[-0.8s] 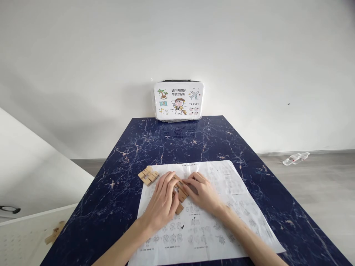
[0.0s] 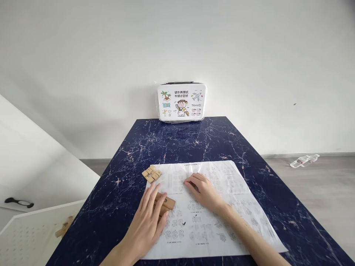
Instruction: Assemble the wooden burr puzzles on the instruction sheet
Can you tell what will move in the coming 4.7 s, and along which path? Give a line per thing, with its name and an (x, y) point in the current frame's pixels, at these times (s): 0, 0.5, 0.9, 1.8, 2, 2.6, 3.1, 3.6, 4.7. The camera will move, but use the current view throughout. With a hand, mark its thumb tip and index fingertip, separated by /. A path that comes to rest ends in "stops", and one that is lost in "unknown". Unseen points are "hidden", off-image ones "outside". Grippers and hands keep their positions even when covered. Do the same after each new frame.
flat wooden plank with oval slot: (166, 201) (147, 192) (151, 184) stops
flat wooden plank with notched slot, marked 2: (163, 209) (144, 200) (149, 192) (144, 191) stops
flat wooden plank with notched slot, marked 3: (165, 201) (155, 201) (145, 200) stops
left hand: (166, 212)/(168, 193) (148, 201)/(147, 183) (153, 191)/(150, 175) (129, 185)/(125, 190) (129, 185)/(126, 191) (130, 185)/(127, 191) (130, 184)/(127, 190) (139, 182)/(140, 183) (163, 173)/(156, 161)

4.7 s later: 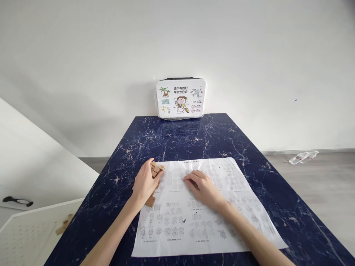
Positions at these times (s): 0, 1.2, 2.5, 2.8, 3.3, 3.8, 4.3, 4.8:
light notched wooden block: (154, 174) (180, 187) (178, 186) (176, 181) (177, 183) (173, 183) (175, 187) (175, 187)
light notched wooden block, marked 1: (156, 170) (179, 180) (184, 191) (184, 191) (184, 191) (184, 191) (183, 187) (174, 177)
light notched wooden block, marked 2: (159, 166) (180, 176) (190, 191) (190, 191) (190, 191) (190, 190) (192, 184) (194, 174)
left hand: (162, 170)/(155, 159) (187, 190)/(186, 169) (182, 200)/(180, 176) (181, 194)/(177, 171) (180, 193)/(178, 175) (177, 192)/(178, 175) (187, 199)/(185, 178) (173, 175)/(176, 166)
right hand: (188, 180)/(184, 183) (191, 173)/(187, 175) (189, 180)/(188, 177) (189, 181)/(187, 179) (189, 181)/(187, 180) (189, 206)/(184, 182) (190, 196)/(188, 178) (199, 168)/(192, 176)

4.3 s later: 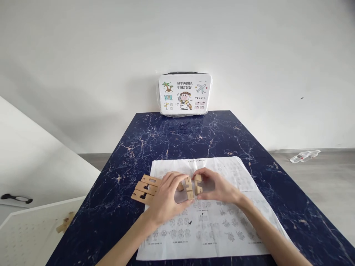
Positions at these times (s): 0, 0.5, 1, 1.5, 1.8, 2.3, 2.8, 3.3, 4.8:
light notched wooden block, marked 1: (189, 188) (180, 177) (185, 179) (185, 177) (185, 177) (184, 176) (184, 179) (173, 174) (179, 191)
light notched wooden block, marked 2: (198, 185) (201, 174) (196, 175) (188, 180) (184, 179) (182, 180) (182, 182) (177, 172) (175, 184)
left hand: (194, 200)/(191, 178) (179, 175)/(181, 165) (189, 183)/(193, 178) (190, 187)/(192, 178) (190, 186)/(190, 178) (188, 185)/(188, 178) (186, 181)/(188, 181) (173, 171)/(177, 180) (181, 184)/(182, 180)
right hand: (196, 197)/(194, 178) (206, 168)/(198, 176) (202, 172)/(194, 174) (192, 184)/(193, 181) (193, 183)/(189, 179) (192, 184)/(189, 184) (190, 187)/(188, 185) (183, 199)/(178, 180) (189, 191)/(183, 184)

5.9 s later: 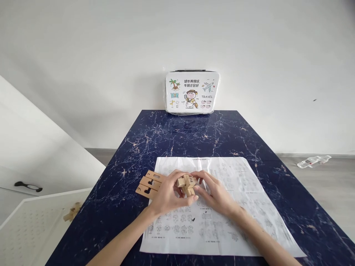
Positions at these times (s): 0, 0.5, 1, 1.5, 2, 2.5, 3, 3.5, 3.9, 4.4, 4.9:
flat wooden plank with oval slot: (156, 177) (156, 177) (156, 177) (156, 177) (156, 177) (155, 178) (164, 174) (188, 170) (186, 169) (186, 173) (190, 176)
flat wooden plank with notched slot, marked 2: (150, 183) (150, 183) (150, 183) (150, 183) (150, 183) (150, 185) (160, 183) (186, 178) (183, 177) stops
flat wooden plank with notched slot, marked 3: (146, 191) (146, 191) (146, 191) (146, 191) (146, 191) (146, 194) (159, 190) (186, 186) stops
light notched wooden block: (187, 183) (188, 187) (196, 173) (243, 167) stops
light notched wooden block, marked 1: (189, 186) (190, 189) (197, 174) (242, 168) stops
light notched wooden block, marked 2: (181, 183) (184, 187) (196, 170) (242, 165) stops
left hand: (196, 197)/(194, 179) (197, 205)/(199, 175) (195, 194)/(190, 166) (187, 180)/(189, 174) (186, 190)/(191, 188) (148, 198)/(151, 171) (162, 195)/(161, 172) (189, 195)/(187, 170) (188, 193)/(183, 174) stops
right hand: (195, 185)/(190, 176) (195, 185)/(198, 197) (203, 171)/(204, 190) (222, 160)/(212, 164) (192, 181)/(193, 187) (191, 183)/(194, 189) (193, 181)/(194, 187) (197, 174)/(198, 180) (196, 174)/(196, 179) (195, 174)/(194, 177) (192, 178)/(190, 173)

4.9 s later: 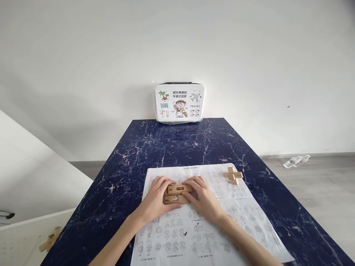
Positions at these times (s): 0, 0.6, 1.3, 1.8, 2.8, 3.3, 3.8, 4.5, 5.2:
flat wooden plank with oval slot: (180, 189) (187, 180) (194, 173) (193, 174) (188, 174) (188, 173) (188, 174) (185, 175) (182, 178)
flat wooden plank with notched slot, marked 2: (171, 191) (173, 189) (174, 188) (173, 186) (179, 184) (179, 184) (179, 183) (178, 185) (177, 186)
left hand: (182, 207)/(177, 186) (181, 205)/(173, 190) (173, 188)/(175, 190) (177, 196)/(172, 196) (176, 186)/(182, 188) stops
right hand: (184, 191)/(181, 185) (189, 180)/(190, 183) (198, 174)/(196, 180) (200, 173)/(194, 181) (195, 177)/(187, 174) (195, 185)/(188, 172) (194, 186)/(187, 173) (193, 189)/(184, 173) (193, 191)/(182, 176)

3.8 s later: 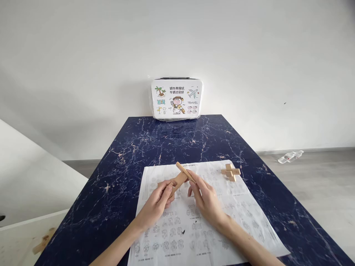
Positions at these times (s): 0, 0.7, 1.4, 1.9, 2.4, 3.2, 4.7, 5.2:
flat wooden plank with oval slot: (185, 172) (182, 173) (180, 176) (180, 176) (175, 180) (177, 181) (160, 169) (164, 172)
flat wooden plank with notched slot, marked 2: (176, 183) (175, 184) (174, 185) (175, 186) (177, 183) (178, 182) (159, 170) (163, 173)
flat wooden plank with notched slot, marked 3: (163, 184) (163, 184) (163, 184) (163, 184) (163, 184) (163, 184) (170, 198) (173, 200)
left hand: (173, 185)/(178, 189) (173, 186)/(178, 190) (173, 186)/(179, 188) (174, 186)/(180, 188) (175, 184)/(179, 189) (180, 192)/(183, 192) (158, 174)/(161, 180) (163, 177)/(166, 181)
right hand: (192, 185)/(184, 172) (191, 187)/(182, 171) (191, 190)/(179, 175) (191, 190)/(182, 173) (184, 192)/(175, 177) (189, 189)/(178, 175) (179, 198)/(170, 193) (180, 198)/(178, 197)

